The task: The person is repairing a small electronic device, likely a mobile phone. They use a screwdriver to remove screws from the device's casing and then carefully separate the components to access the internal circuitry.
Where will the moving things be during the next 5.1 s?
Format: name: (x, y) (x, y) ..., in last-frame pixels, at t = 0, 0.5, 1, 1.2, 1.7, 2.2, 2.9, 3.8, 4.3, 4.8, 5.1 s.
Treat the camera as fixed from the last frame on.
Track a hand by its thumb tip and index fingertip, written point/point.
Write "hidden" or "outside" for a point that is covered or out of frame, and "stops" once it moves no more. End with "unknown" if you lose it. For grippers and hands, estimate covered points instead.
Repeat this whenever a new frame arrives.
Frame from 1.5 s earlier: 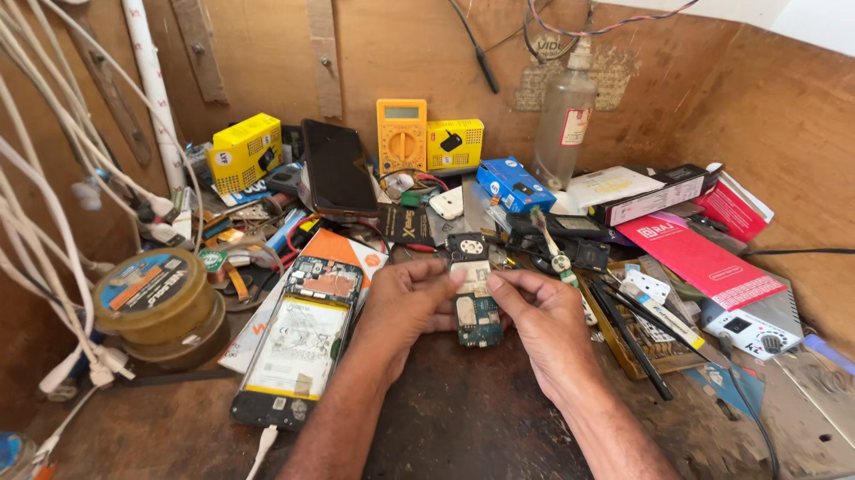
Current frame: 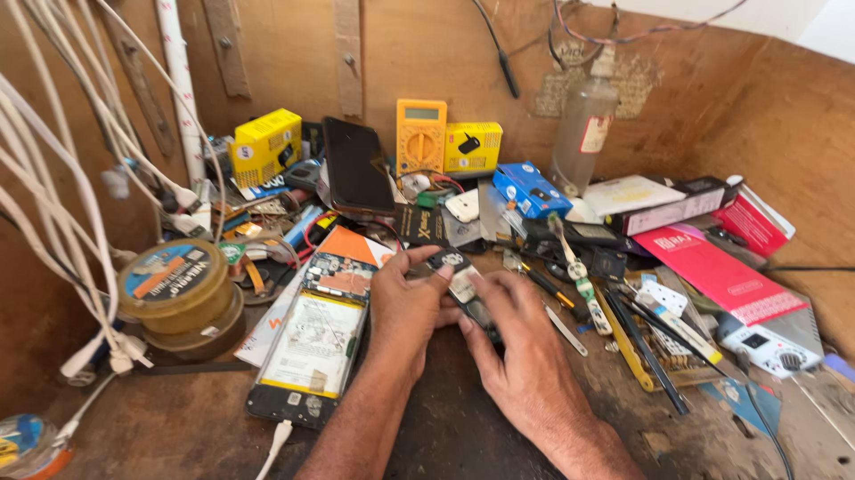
small phone circuit board with screen: (466, 288) (470, 291) (468, 285) (468, 285) (471, 291) (485, 313) (479, 306) (475, 313) (480, 313) (488, 292) (496, 288)
left hand: (448, 266)/(440, 249) (448, 272)/(436, 258) (446, 268)/(433, 256) (444, 268)/(432, 253) (451, 268)/(442, 247) (478, 298)/(467, 256) (471, 289)/(459, 252) (492, 284)/(465, 258) (493, 285)/(471, 261) (477, 278)/(459, 253) (470, 262)/(461, 253)
right hand: (469, 324)/(475, 276) (474, 324)/(479, 287) (477, 322)/(478, 292) (475, 322)/(475, 288) (495, 307)/(505, 277) (497, 309)/(495, 296) (500, 305)/(492, 299) (496, 310)/(491, 312) (500, 307)/(494, 304) (468, 319)/(506, 280) (482, 307)/(516, 279)

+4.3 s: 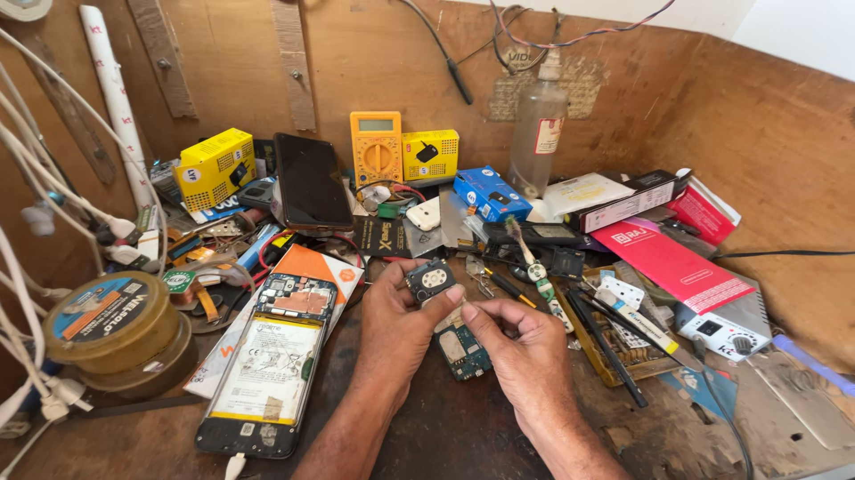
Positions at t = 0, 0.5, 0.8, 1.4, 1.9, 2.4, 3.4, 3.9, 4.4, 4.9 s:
small phone circuit board with screen: (449, 320) (455, 299) (463, 294) (574, 270) (577, 270) (549, 268) (476, 301) (475, 306) (478, 299) (460, 275)
black phone back housing frame: (506, 245) (506, 245) (506, 245) (506, 245) (515, 237) (464, 190) (413, 264) (417, 277) (430, 290) (437, 289)
left hand: (459, 292)/(437, 269) (443, 286)/(425, 261) (434, 270)/(427, 262) (475, 270)/(482, 252) (493, 240)/(503, 226) (417, 207)/(421, 189) (456, 267)/(446, 252) (400, 241)/(445, 260) (404, 256)/(439, 256) (427, 273)/(439, 247)
right hand: (469, 312)/(463, 310) (435, 327)/(472, 285) (450, 314)/(482, 284) (539, 280)/(579, 275) (545, 279)/(584, 276) (525, 278)/(554, 277) (485, 295)/(487, 280) (475, 309)/(493, 290) (471, 311)/(489, 291) (450, 288)/(479, 266)

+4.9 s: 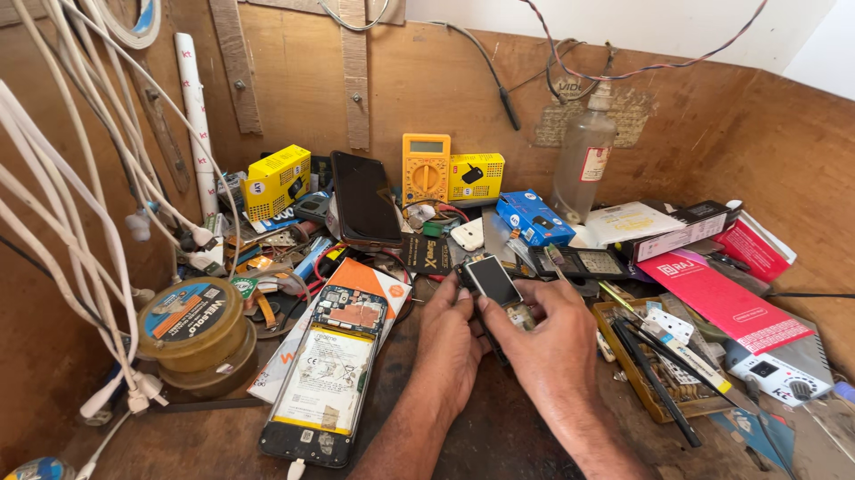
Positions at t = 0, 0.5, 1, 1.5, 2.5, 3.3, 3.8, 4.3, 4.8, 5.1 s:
small phone circuit board with screen: (500, 296) (498, 297) (485, 305) (477, 296) (476, 299) (481, 301) (486, 326) hidden hidden hidden
black phone front housing with keypad: (581, 263) (581, 263) (581, 263) (581, 263) (576, 264) (572, 249) (496, 302) (493, 287) (485, 291) (475, 287)
left hand: (466, 292)/(478, 266) (471, 298)/(478, 266) (482, 292)/(467, 264) (480, 291)/(467, 260) (478, 293)/(468, 266) (465, 274)/(477, 272) (442, 266)/(477, 274) (437, 266)/(475, 270) (450, 269)/(476, 272) (472, 273)/(472, 263)
right hand: (490, 308)/(519, 288) (485, 309)/(513, 283) (526, 303)/(519, 294) (499, 320)/(507, 295) (579, 276)/(573, 265) (597, 227)/(586, 235) (490, 310)/(512, 283) (484, 299)/(507, 259) (472, 317)/(486, 275) (485, 354)/(495, 297)

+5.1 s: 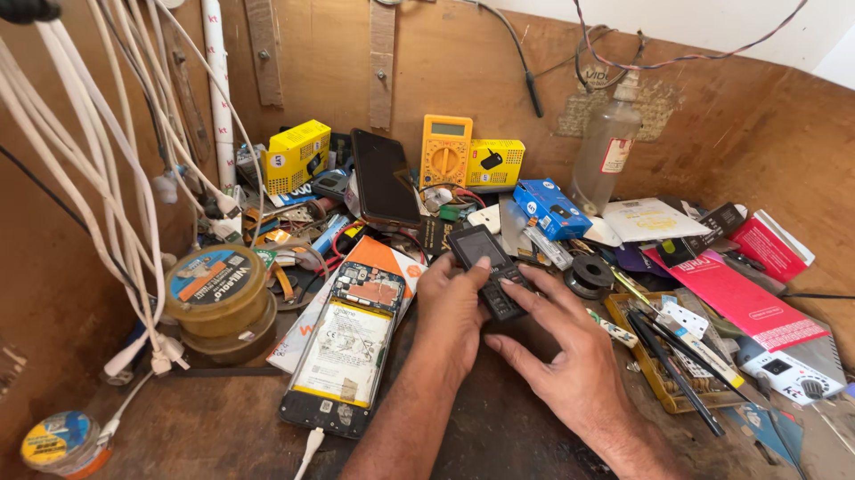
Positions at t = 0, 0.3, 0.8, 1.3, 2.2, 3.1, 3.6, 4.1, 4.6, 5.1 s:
black phone back housing frame: hidden hidden hidden hidden hidden (485, 281) (484, 280) (487, 280) (483, 278) (499, 253)
black phone front housing with keypad: (489, 272) (488, 280) (484, 281) (484, 285) (489, 270) (472, 296) (466, 296) (469, 299) stops
left hand: (484, 259)/(484, 250) (480, 265)/(481, 255) (482, 271)/(481, 259) (482, 278)/(478, 264) (477, 261)/(478, 249) (448, 251)/(483, 249) stops
right hand: (496, 339)/(509, 283) (511, 330)/(508, 297) (504, 334)/(503, 300) (503, 328)/(500, 313) (505, 311)/(501, 303) (500, 337)/(504, 299) (493, 338)/(499, 311) (501, 329)/(504, 303) (503, 328)/(500, 304) (532, 288)/(530, 271)

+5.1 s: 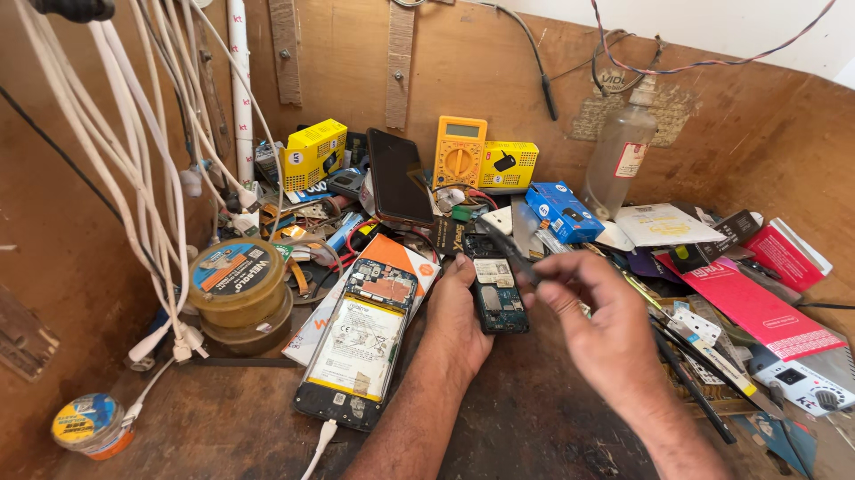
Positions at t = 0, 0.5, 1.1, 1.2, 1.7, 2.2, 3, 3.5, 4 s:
black phone back housing frame: (512, 255) (571, 295) (597, 268) stops
right hand: (544, 290)/(542, 273) (567, 298)/(573, 282) (517, 332)/(519, 304) (517, 329)/(519, 304) (536, 321)/(530, 302) (529, 330)/(523, 309) (522, 337)/(519, 319) stops

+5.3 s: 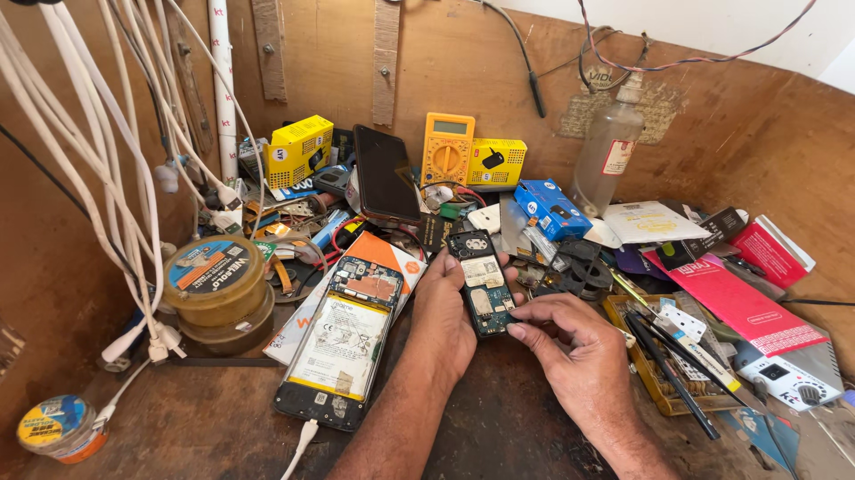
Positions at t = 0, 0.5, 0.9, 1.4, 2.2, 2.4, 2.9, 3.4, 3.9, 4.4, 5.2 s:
small phone circuit board with screen: (484, 283) (479, 281) (485, 284) (486, 288) (495, 300) (488, 305) (492, 304) (496, 296) stops
black phone back housing frame: (569, 271) (569, 271) (569, 271) (569, 271) (569, 271) (569, 271) (569, 271) (557, 293) (563, 246) (492, 292) (492, 294)
black phone front housing with keypad: (469, 301) (473, 291) (478, 294) (476, 306) (480, 315) stops
left hand: (447, 254)/(484, 245) (487, 267)/(486, 247) (493, 273)/(493, 251) (483, 262)/(486, 255) (495, 259)/(494, 252) (489, 258)/(486, 251) (497, 277)/(492, 257) (490, 259)/(494, 256) (456, 250)/(482, 252) (450, 251)/(480, 253) (469, 244)/(484, 251)
right hand: (515, 332)/(516, 315) (531, 309)/(514, 324) (515, 310)/(509, 338) (525, 310)/(509, 331) (512, 300)/(510, 329) (506, 305)/(507, 331) (523, 297)/(520, 319) (550, 304)/(561, 284) (572, 296)/(573, 277) (515, 343)/(511, 319) (526, 319)/(525, 302)

